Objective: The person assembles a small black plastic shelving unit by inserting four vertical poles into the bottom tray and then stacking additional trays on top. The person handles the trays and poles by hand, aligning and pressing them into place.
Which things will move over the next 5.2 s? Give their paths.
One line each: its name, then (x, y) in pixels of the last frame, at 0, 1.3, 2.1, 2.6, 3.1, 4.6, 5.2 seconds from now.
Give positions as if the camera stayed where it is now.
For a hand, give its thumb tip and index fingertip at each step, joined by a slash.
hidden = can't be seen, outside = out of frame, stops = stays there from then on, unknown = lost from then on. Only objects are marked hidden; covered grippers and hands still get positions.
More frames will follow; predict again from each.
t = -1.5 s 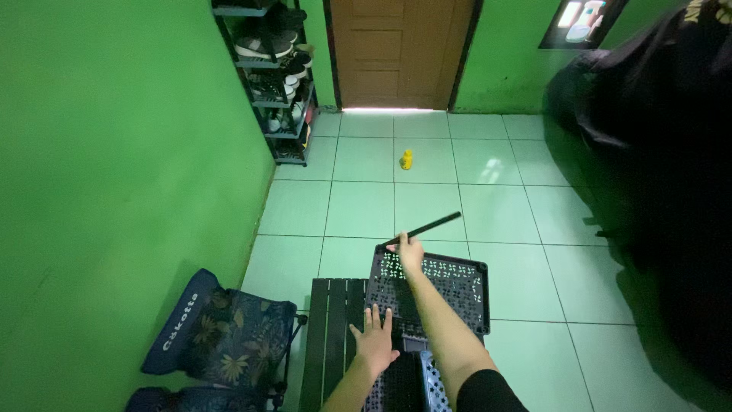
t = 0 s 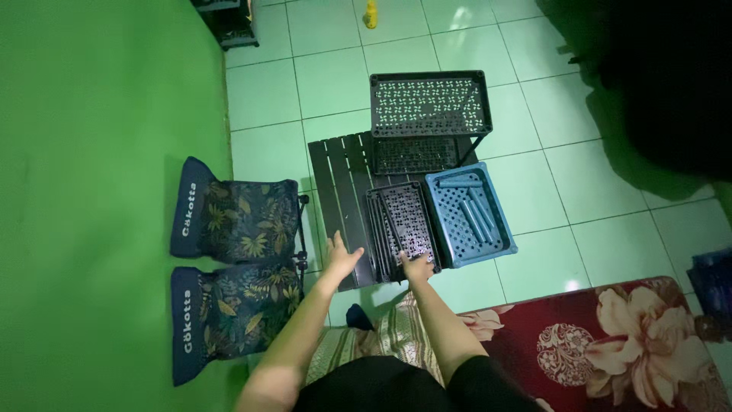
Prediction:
black perforated tray: (430, 104) (435, 113) (436, 108) (435, 108) (434, 108) (411, 112) (399, 234)
left hand: (363, 250)/(335, 229) (379, 133)/(366, 135) (380, 149)/(385, 140) (385, 145)/(385, 139) (384, 147)/(383, 143) (404, 162)/(378, 148) (366, 253)/(339, 242)
right hand: (399, 251)/(431, 246) (477, 123)/(479, 139) (483, 111)/(480, 126) (483, 112)/(479, 126) (484, 108)/(482, 123) (461, 172)/(452, 173) (422, 273)/(417, 278)

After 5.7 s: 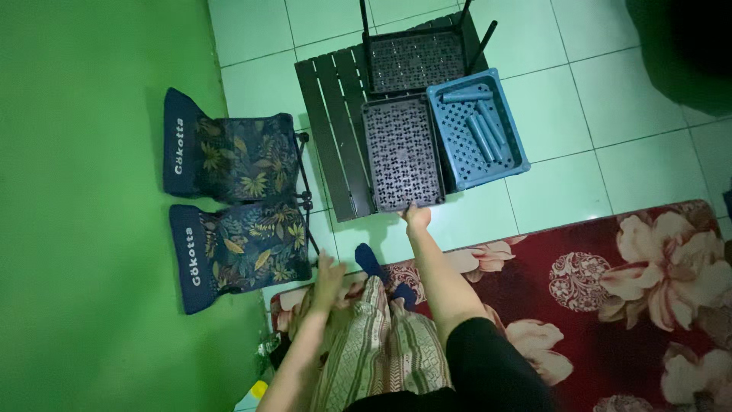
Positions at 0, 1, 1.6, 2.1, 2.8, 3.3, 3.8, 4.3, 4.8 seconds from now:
black plastic pole: (364, 17) (364, 17) (364, 17) (364, 17) outside outside (341, 71) (378, 140) (428, 228)
left hand: (344, 261)/(323, 244) (331, 223)/(311, 210) (372, 96)/(356, 66) (367, 67)/(361, 39) outside outside (331, 21)/(337, 34) (387, 89)/(387, 103) (393, 123)/(397, 125)
right hand: (410, 195)/(407, 200) (410, 199)/(428, 211) (386, 132)/(398, 122) (390, 121)/(398, 117) (366, 71)/(389, 65) (365, 59)/(381, 66) (336, 92)/(358, 92) (364, 166)/(375, 164) (396, 249)/(409, 247)

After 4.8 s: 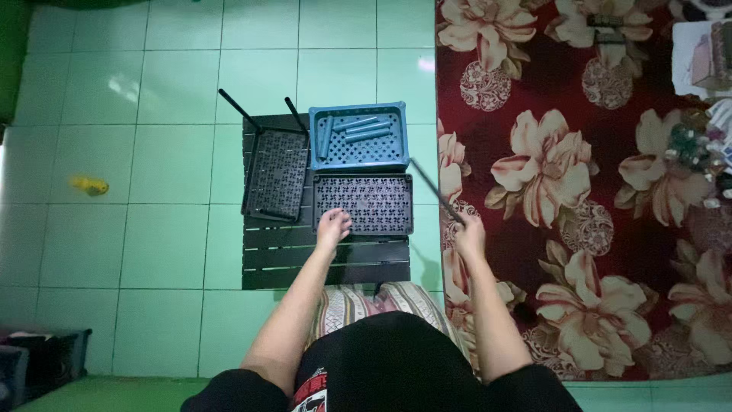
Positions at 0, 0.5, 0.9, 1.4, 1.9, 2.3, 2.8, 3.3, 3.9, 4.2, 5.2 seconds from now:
black plastic pole: (437, 192) (423, 191) (422, 190) (381, 204) (356, 210) stops
black plastic pole: (272, 214) (272, 214) (272, 214) (272, 214) (272, 214) (272, 214) (272, 214) (274, 226) (272, 226) (277, 224) (299, 216)
left hand: (341, 211)/(342, 208) (331, 229)/(334, 226) (337, 232)/(340, 228) (330, 235)/(334, 233) (302, 253)/(305, 250) (265, 256)/(258, 251) (267, 257)/(257, 230) (268, 256)/(260, 230) (264, 255)/(256, 224) (268, 253)/(260, 223) (277, 246)/(265, 226)
right hand: (457, 223)/(456, 211) (443, 222)/(444, 210) (438, 222)/(440, 213) (416, 215)/(411, 208) (384, 220)/(390, 198) (308, 236)/(313, 214) (277, 228)/(284, 211) (271, 227)/(274, 222) (270, 227)/(272, 223) (276, 225)/(279, 221) (314, 216)/(319, 212)

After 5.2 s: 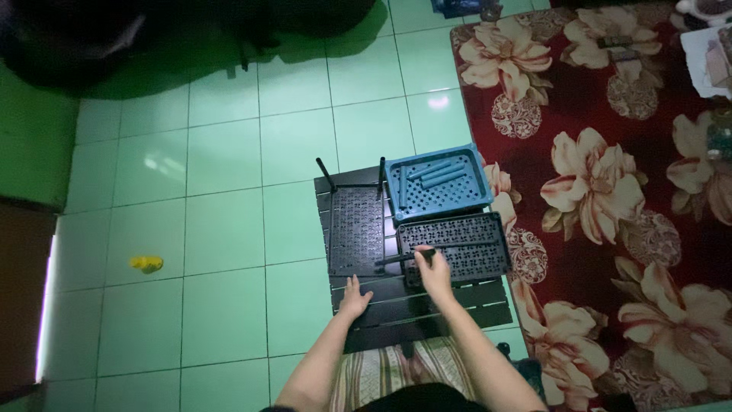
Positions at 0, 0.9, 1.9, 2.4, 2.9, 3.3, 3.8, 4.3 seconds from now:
black plastic pole: (405, 256) (428, 256) (454, 245) (447, 251) (433, 244) stops
left hand: (373, 291)/(354, 273) (388, 261)/(386, 261) (385, 270)/(376, 268) (383, 273)/(376, 271) (377, 279)/(372, 276) (363, 287)/(354, 283) (356, 291)/(341, 269) (361, 295)/(345, 270)
right hand: (417, 254)/(419, 250) (469, 242)/(474, 234) (496, 227)/(496, 223) (487, 235)/(489, 232) (493, 240)/(510, 235) (457, 233)/(472, 220) (382, 188)/(397, 170) (383, 160)/(386, 164)

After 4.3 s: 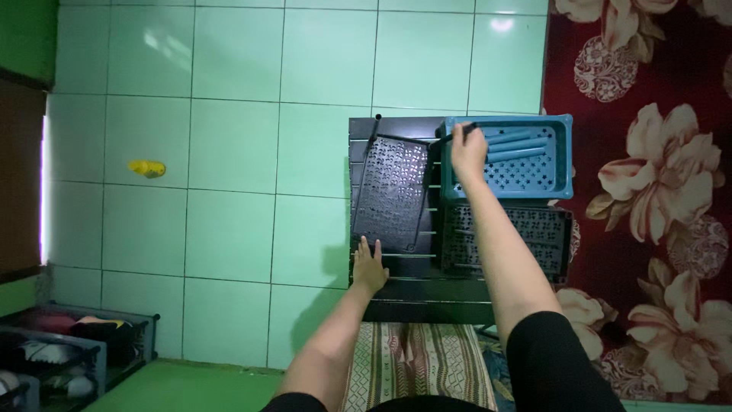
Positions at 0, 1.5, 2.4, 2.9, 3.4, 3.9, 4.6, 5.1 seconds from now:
black perforated tray: (506, 241) (506, 241) (506, 241) (506, 241) (506, 241) (495, 221) (498, 221) (498, 226)
black plastic pole: (454, 135) hidden (484, 187) (593, 226) (510, 224) (504, 228) stops
black plastic pole: (375, 127) (374, 118) (480, 185) (582, 224) (498, 223) (490, 245) (490, 245) hidden
left hand: (388, 270)/(375, 238) (389, 279)/(374, 241) (400, 263)/(373, 233) (451, 253)/(421, 228) (432, 239)/(416, 232) (432, 235)/(421, 233) (431, 233)/(423, 232) (397, 234)/(389, 242)
right hand: (457, 124)/(458, 129) (372, 122)/(375, 112) (537, 192)/(529, 195) (572, 215)/(567, 226) (530, 209)/(526, 212) (533, 221)/(540, 218) (546, 222)/(542, 218) (551, 234)/(558, 227)

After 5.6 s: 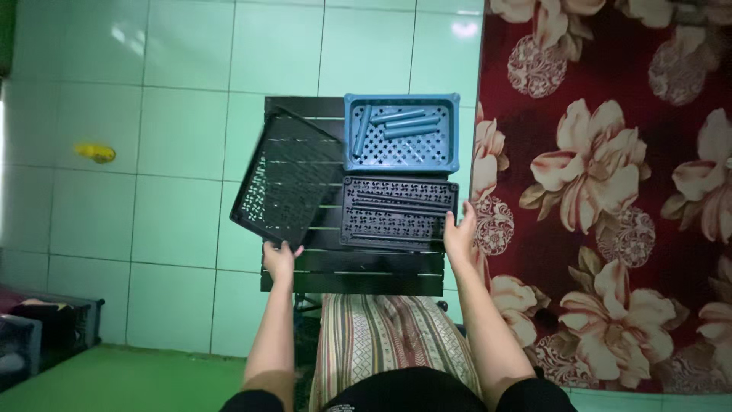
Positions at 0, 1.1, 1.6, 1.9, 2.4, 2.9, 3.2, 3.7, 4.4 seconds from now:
black perforated tray: (286, 179) (406, 211) (405, 214) (401, 220) (403, 221) (399, 220) (400, 219) (398, 213) (394, 212)
left hand: (286, 238)/(281, 237) (345, 226)/(340, 218) (347, 216)/(342, 216) (336, 220)/(345, 222) (340, 220)/(350, 223) (336, 220)/(346, 226) (338, 220)/(343, 225) (335, 213)/(342, 218) (332, 214)/(338, 219)
right hand: (450, 211)/(467, 200) (459, 217)/(462, 208) (456, 213)/(456, 218) (455, 216)/(447, 217) (458, 216)/(440, 217) (456, 214)/(446, 214) (457, 216)/(448, 217) (456, 213)/(446, 216) (456, 209)/(442, 208)

